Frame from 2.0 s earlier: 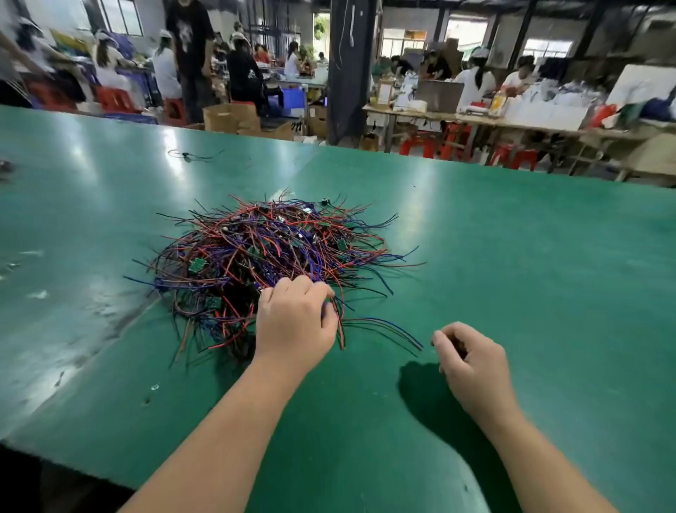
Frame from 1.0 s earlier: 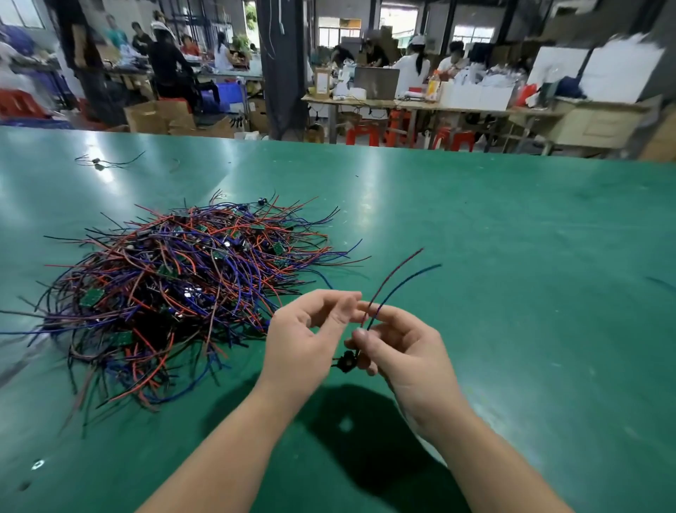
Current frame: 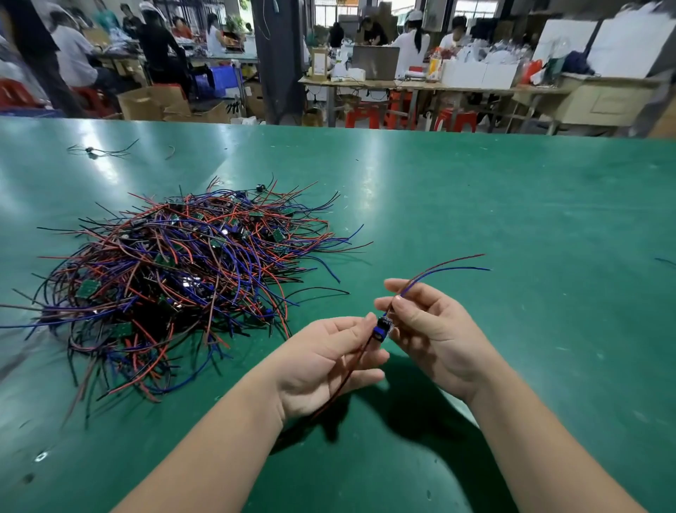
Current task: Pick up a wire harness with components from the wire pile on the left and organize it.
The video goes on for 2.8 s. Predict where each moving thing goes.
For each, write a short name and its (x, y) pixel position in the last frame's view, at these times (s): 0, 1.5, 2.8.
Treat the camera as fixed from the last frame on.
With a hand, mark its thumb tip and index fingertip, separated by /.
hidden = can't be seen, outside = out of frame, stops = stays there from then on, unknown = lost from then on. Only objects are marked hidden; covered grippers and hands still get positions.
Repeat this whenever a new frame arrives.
small circuit board with red, blue and black wires: (381, 329) (406, 363) (396, 342)
left hand: (378, 322)/(385, 337) (408, 373)/(403, 364) (404, 351)/(405, 362)
right hand: (392, 305)/(382, 288) (462, 268)/(460, 280) (397, 331)/(399, 329)

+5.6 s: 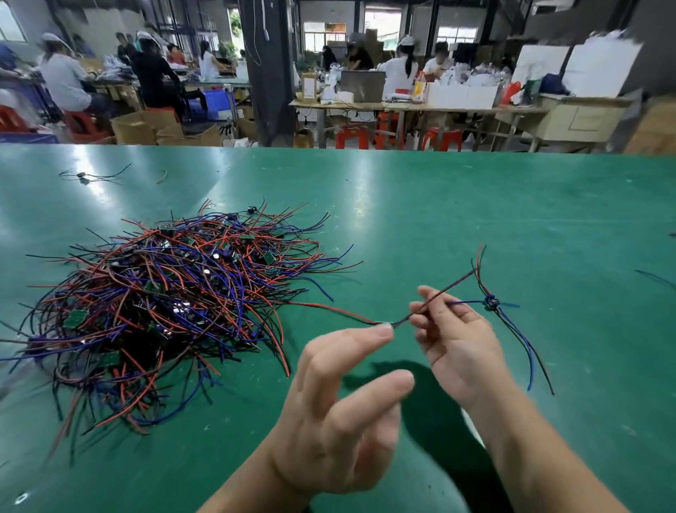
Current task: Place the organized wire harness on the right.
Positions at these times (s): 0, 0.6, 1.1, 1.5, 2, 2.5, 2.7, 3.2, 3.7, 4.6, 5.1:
small circuit board with red, blue and black wires: (389, 325) (364, 319) (385, 355) (406, 373) (397, 369) (400, 379) (396, 377) (401, 385) (380, 370) (395, 346) (392, 361)
left hand: (387, 388)/(400, 359) (385, 323)/(397, 328) (386, 339)/(396, 365) (396, 366)/(394, 395) (404, 375)/(399, 385) (402, 376)/(406, 381) (404, 377)/(398, 379) (405, 388)/(401, 389) (384, 357)/(393, 358) (385, 342)/(390, 350) (397, 351)/(400, 372)
right hand: (422, 294)/(415, 291) (403, 302)/(398, 316) (379, 339)/(384, 340) (406, 350)/(411, 348) (399, 352)/(399, 347) (398, 349)/(389, 331) (388, 359)/(384, 346) (448, 297)/(452, 299) (439, 304)/(432, 301) (392, 315)/(393, 320) (390, 332)/(395, 330)

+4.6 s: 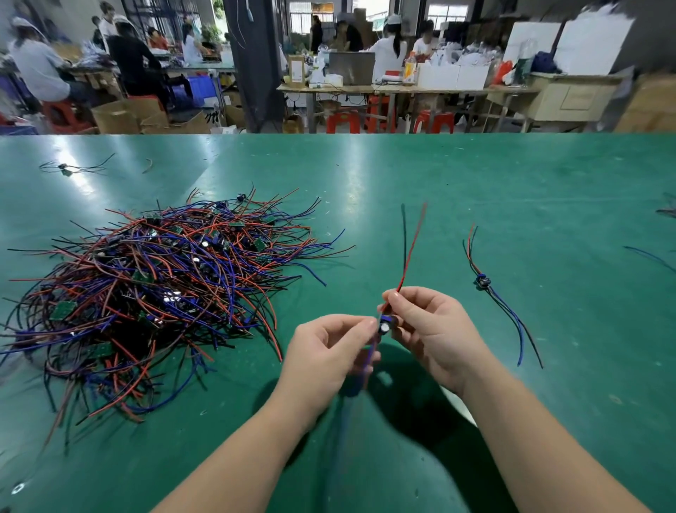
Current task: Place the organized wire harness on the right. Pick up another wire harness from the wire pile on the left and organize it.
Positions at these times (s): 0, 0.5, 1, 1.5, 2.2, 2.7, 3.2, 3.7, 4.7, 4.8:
small circuit board with red, blue and black wires: (386, 324) (382, 338) (388, 355) (359, 310) (493, 281) stops
small circuit board with red, blue and black wires: hidden hidden hidden hidden hidden hidden (368, 274) (398, 267) (342, 297) (343, 299)
left hand: (377, 323)/(382, 330) (389, 331)/(393, 351) (397, 339)/(404, 355) (347, 302)/(374, 314) (295, 329)/(299, 314) (273, 320)/(288, 295) (366, 348)/(388, 316) (319, 290)/(339, 296) (339, 294)/(359, 296) (342, 296)/(361, 295)
right hand: (384, 296)/(385, 301) (382, 313)/(387, 311) (468, 275)/(477, 282) (362, 318)/(358, 312) (493, 287)/(488, 282) (374, 332)/(362, 325) (375, 287)/(351, 308) (380, 298)/(355, 305) (343, 373)/(332, 402) (362, 327)/(342, 364)

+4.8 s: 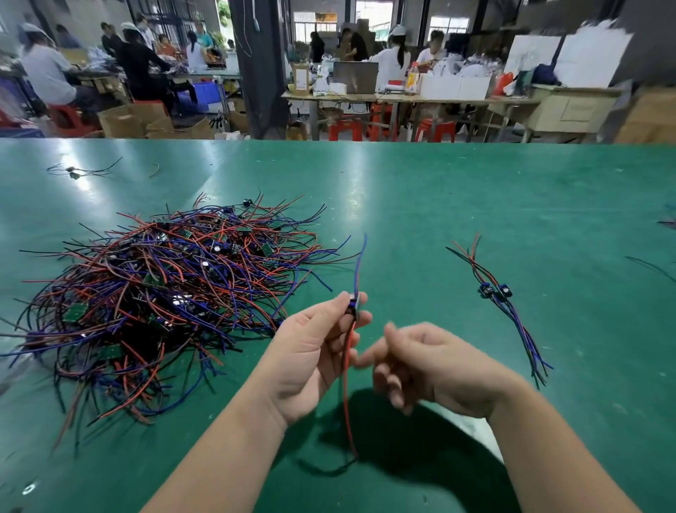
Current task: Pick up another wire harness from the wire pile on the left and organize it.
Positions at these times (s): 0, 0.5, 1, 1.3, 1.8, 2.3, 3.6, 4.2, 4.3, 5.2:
small circuit board with red, blue and black wires: (354, 305) (384, 345) (399, 380) (389, 343) (381, 310) (383, 352) (515, 298) stops
small circuit board with red, blue and black wires: hidden hidden hidden hidden hidden hidden hidden (348, 324) (370, 337) (380, 344)
left hand: (353, 302)/(372, 301) (392, 351)/(390, 354) (403, 389)/(403, 389) (383, 341)/(389, 327) (387, 335)/(379, 323) (396, 356)/(387, 360) (323, 334)/(311, 317) (351, 333)/(356, 279) (371, 345)/(379, 283) (369, 351)/(371, 291)
right hand: (373, 332)/(353, 368) (380, 333)/(382, 340) (444, 287)/(453, 291) (416, 317)/(419, 304) (386, 313)/(379, 309) (411, 298)/(417, 307) (525, 306)/(521, 300) (365, 328)/(356, 331) (373, 316)/(360, 315) (379, 327)/(371, 320)

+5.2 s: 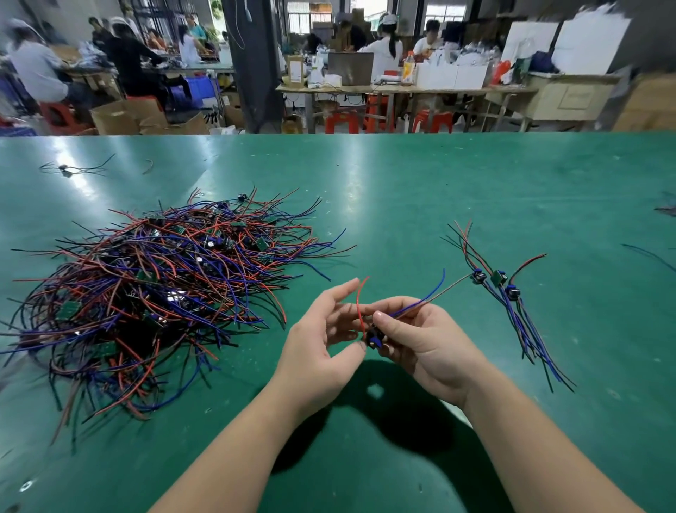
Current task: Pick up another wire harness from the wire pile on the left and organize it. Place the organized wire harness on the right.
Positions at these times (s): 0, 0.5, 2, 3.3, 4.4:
small circuit board with red, blue and black wires: (374, 336) (383, 299) (371, 231) stops
small circuit board with red, blue and black wires: hidden hidden (238, 291) (335, 263) (367, 323)
left hand: (363, 343)/(364, 283) (361, 337)/(323, 249) (329, 327)/(327, 321) (271, 291)/(259, 316) (370, 324)/(367, 331)
right hand: (373, 319)/(365, 312) (392, 292)/(374, 276) (235, 288)/(243, 283) (403, 276)/(390, 267) (362, 310)/(358, 315)

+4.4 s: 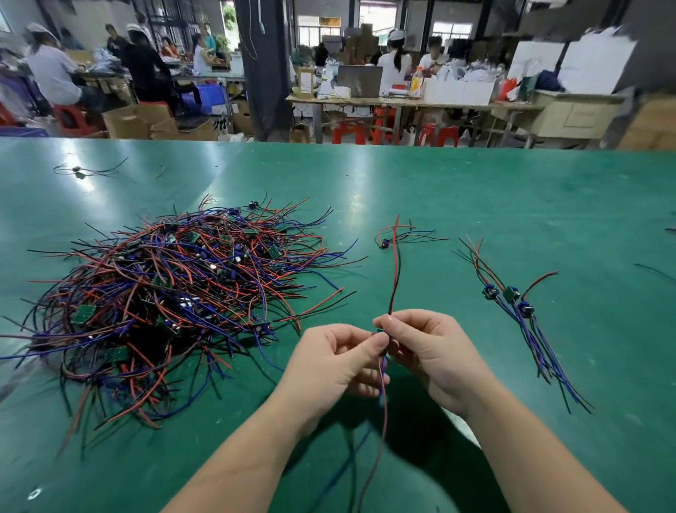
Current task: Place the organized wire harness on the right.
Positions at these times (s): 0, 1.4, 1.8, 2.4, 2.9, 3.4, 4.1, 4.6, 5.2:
small circuit board with red, blue and black wires: (384, 338) (390, 341) (370, 317) (390, 339) (396, 364) (398, 374) (361, 353) (465, 278) (523, 308)
left hand: (388, 340)/(384, 347) (395, 348)/(397, 353) (374, 324)/(356, 318) (345, 335)/(372, 324) (416, 375)/(408, 388) (414, 382)/(403, 397) (382, 339)/(377, 353) (358, 339)/(369, 318) (307, 338)/(306, 320)
right hand: (381, 325)/(375, 331) (462, 289)/(442, 302) (373, 338)/(386, 322) (403, 328)/(401, 326) (391, 352)/(395, 353) (443, 301)/(437, 296) (456, 286)/(459, 267) (458, 289)/(466, 273) (523, 319)/(527, 304)

